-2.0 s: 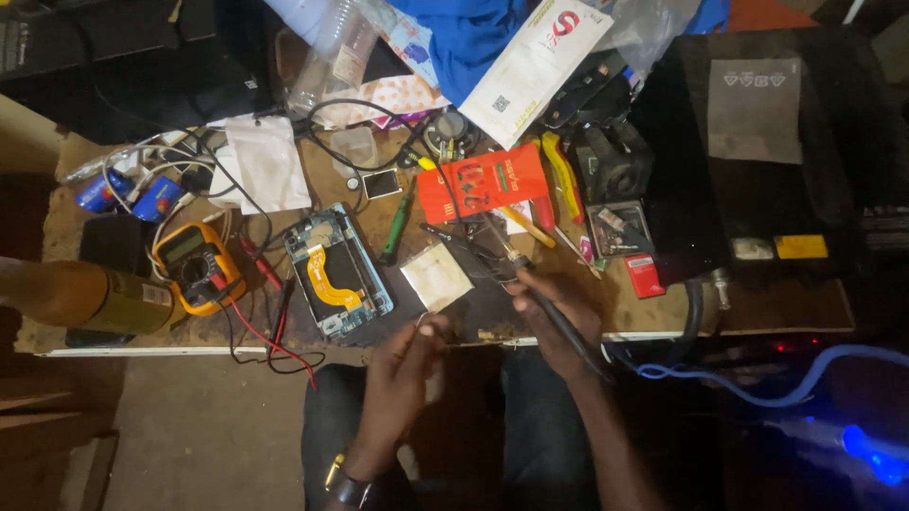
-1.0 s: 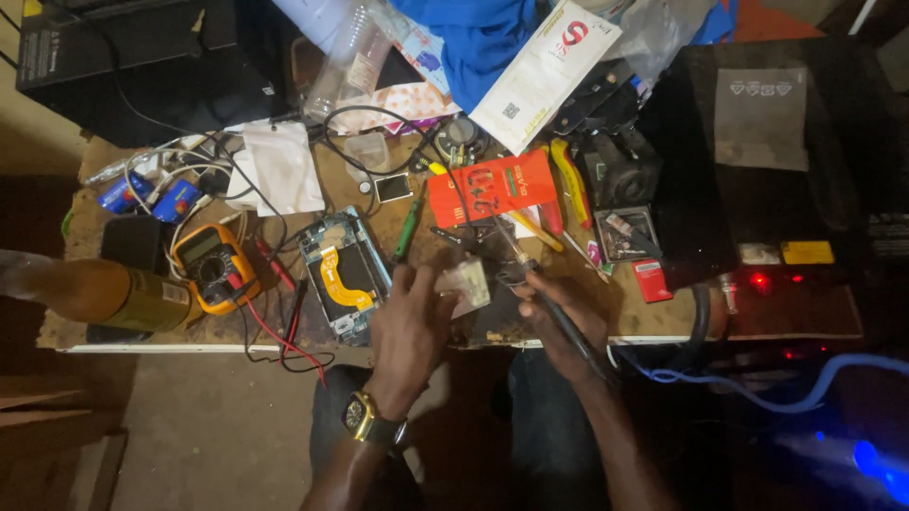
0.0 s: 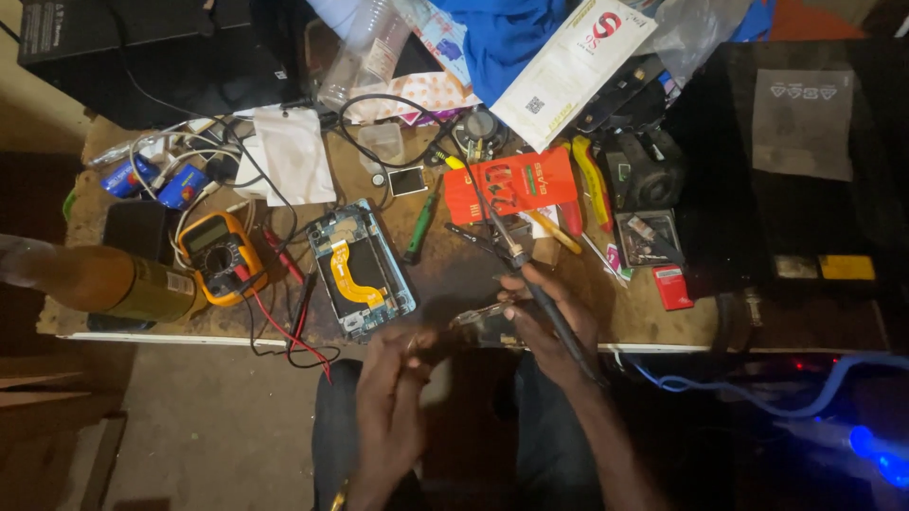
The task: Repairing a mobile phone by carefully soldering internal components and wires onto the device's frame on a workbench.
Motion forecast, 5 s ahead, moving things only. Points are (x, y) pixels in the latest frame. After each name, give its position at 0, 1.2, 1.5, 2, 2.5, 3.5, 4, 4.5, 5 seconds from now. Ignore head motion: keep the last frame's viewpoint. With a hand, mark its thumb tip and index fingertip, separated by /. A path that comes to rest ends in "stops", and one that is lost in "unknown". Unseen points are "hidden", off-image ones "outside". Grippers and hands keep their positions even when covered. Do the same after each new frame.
black-handled soldering iron: (543, 298) (535, 296) (533, 295) (537, 298) (534, 297) (538, 296) (537, 294) (577, 348) (586, 398)
flat silver-white phone battery: (480, 315) (478, 317) (480, 309) (480, 312) (482, 312) (489, 307) stops
piece of silver solder wire: hidden (432, 376) (452, 370) (442, 352) (435, 339) (448, 354) (447, 352) (454, 361) (455, 360)
left hand: (416, 364)/(432, 338) (474, 354)/(469, 351) (480, 346)/(481, 341) (478, 335)/(485, 330) (474, 331)/(478, 324) (477, 331)/(481, 319) stops
right hand: (508, 312)/(524, 267) (504, 316)/(522, 274) (507, 315)/(519, 279) (508, 314)/(522, 279) (504, 320)/(521, 278) (505, 316)/(524, 273) (509, 312)/(527, 275) (554, 363)/(584, 330) (591, 420)/(602, 395)

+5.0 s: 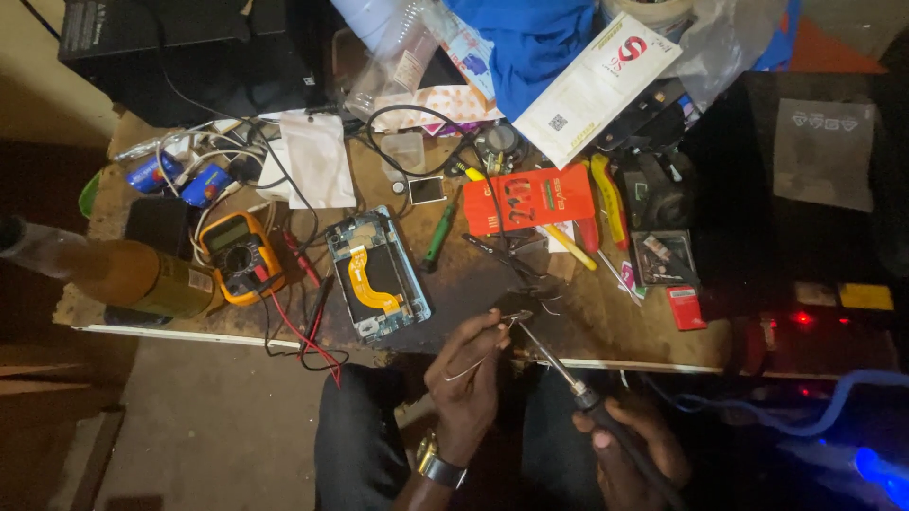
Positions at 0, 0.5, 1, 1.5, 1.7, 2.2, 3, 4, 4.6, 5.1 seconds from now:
right hand: (604, 436)/(615, 410) (589, 431)/(597, 406) stops

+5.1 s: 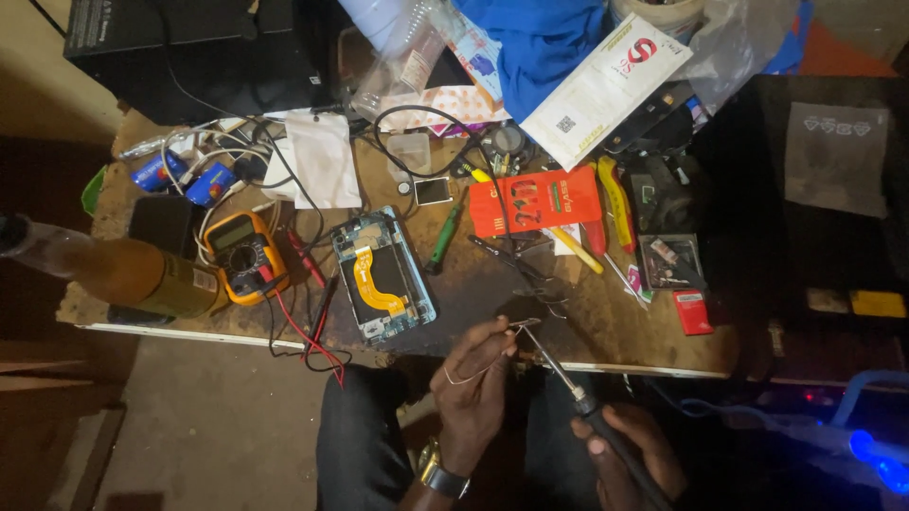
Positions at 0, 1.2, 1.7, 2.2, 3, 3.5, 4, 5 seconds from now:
flat silver-white phone battery: (524, 324) (523, 323) (523, 323) (522, 323) (523, 324) (522, 323) (506, 297) (477, 263)
left hand: (509, 345)/(512, 338) (505, 344)/(511, 337) (509, 345)/(511, 338) (509, 344)/(510, 335) (507, 345)/(511, 337) (508, 345)/(511, 337) (492, 301)/(494, 291) (476, 264)/(476, 275)
right hand: (596, 444)/(605, 418) (599, 441)/(607, 412) (602, 440)/(612, 410) (592, 435)/(602, 415) (601, 438)/(606, 411) (601, 436)/(609, 409) (622, 439)/(630, 410) (612, 433)/(618, 405)

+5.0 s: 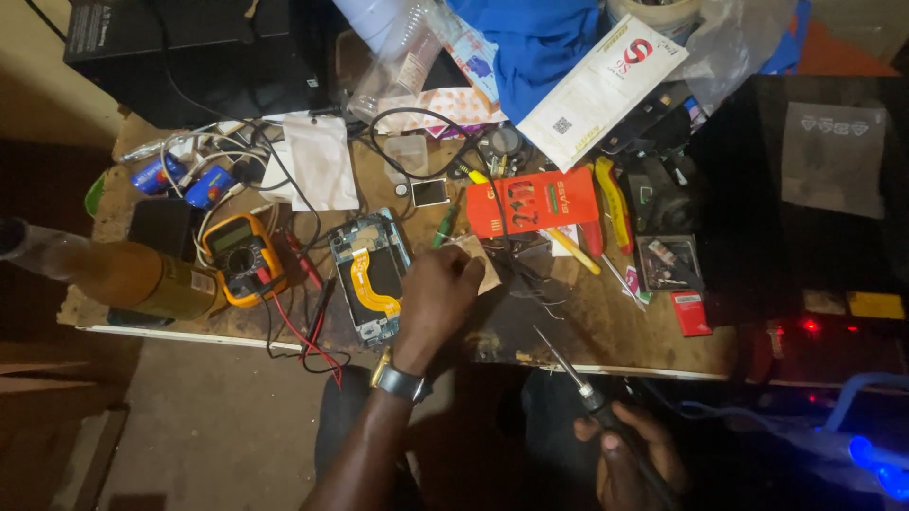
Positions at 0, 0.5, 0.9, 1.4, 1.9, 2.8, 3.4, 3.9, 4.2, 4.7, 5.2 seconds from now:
black-handled soldering iron: (606, 416) (516, 390) (417, 376) (451, 436) (463, 435) (472, 444) (471, 433) (468, 424) stops
short thin lead wire: (554, 311) (554, 311) (554, 311) (539, 318) (527, 325) (525, 336) (512, 338) (480, 346) stops
left hand: (474, 266)/(475, 277) (539, 419)/(546, 434) (432, 395)/(447, 403) (456, 452)/(470, 438) (467, 439)/(478, 455) (474, 449)/(483, 466) (469, 442)/(480, 457) (472, 426)/(470, 449) (475, 424)/(470, 442) (471, 422)/(478, 443) (472, 427)/(482, 443)
right hand: (611, 436)/(618, 408) (550, 398)/(547, 388) (507, 499)/(536, 494) (546, 311)/(537, 294) (530, 331)/(522, 309) (541, 332)/(531, 331) (521, 335)/(518, 336) (488, 349)/(494, 348) (487, 353)/(486, 357) (485, 347)/(488, 356) (486, 347)/(485, 345)

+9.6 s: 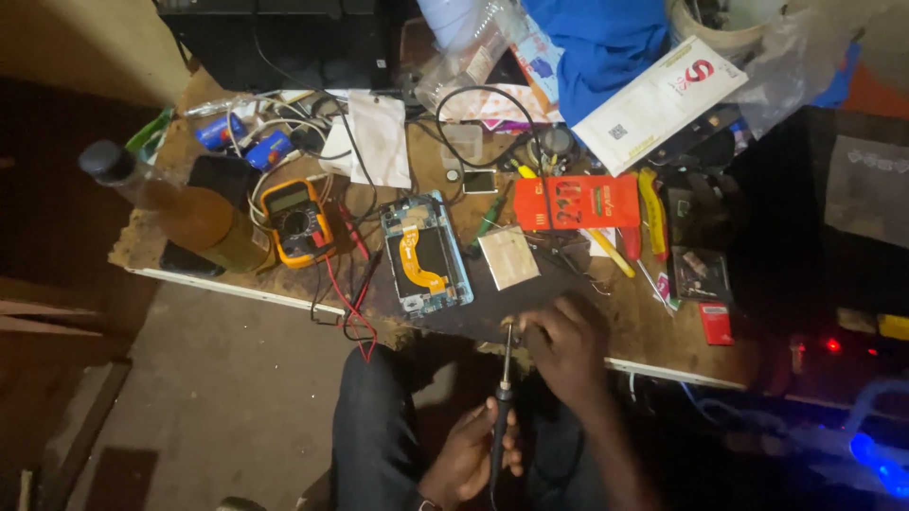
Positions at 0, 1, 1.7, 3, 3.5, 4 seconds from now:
black-handled soldering iron: (503, 402) (503, 405) (504, 403) (503, 404) (521, 401) (590, 362)
short thin lead wire: (514, 325) (516, 327) (516, 327) (517, 326) (607, 312) hidden
left hand: (494, 400)/(516, 420) (492, 404)/(516, 412) (492, 401)/(517, 411) (497, 405)/(518, 410) (520, 410)/(525, 407) (601, 358)/(597, 351)
right hand: (522, 323)/(522, 330) (531, 322)/(523, 322) (526, 324)/(523, 330) (528, 321)/(520, 325) (629, 337)/(617, 314) (579, 502)/(604, 453)

